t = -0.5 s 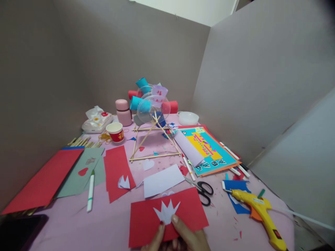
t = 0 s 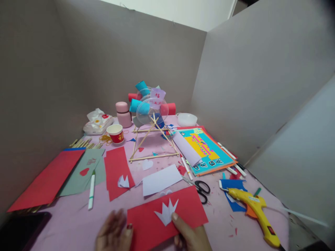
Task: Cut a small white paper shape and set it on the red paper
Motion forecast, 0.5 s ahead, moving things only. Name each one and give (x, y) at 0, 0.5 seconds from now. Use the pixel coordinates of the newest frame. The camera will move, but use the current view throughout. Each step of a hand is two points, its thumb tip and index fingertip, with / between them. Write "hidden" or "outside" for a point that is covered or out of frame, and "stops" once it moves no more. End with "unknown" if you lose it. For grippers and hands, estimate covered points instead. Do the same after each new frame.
red paper rectangle: (167, 220) (171, 231)
right hand: (173, 211)/(174, 239) (177, 231)/(175, 232)

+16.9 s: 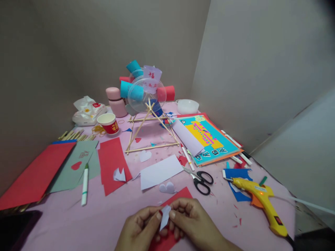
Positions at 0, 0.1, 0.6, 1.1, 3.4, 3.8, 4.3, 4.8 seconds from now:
white crown-shaped paper cutout: (165, 217) (165, 217) (166, 217) (165, 216) (167, 216) (169, 213) stops
left hand: (168, 211)/(172, 224) (167, 211)/(168, 231) (164, 217)/(167, 225) (169, 214)/(168, 226) unknown

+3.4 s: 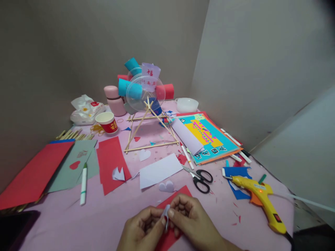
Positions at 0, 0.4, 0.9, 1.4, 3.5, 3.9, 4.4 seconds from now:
white crown-shaped paper cutout: (166, 215) (168, 212) (168, 209) (167, 210) (168, 221) (162, 210) (162, 208)

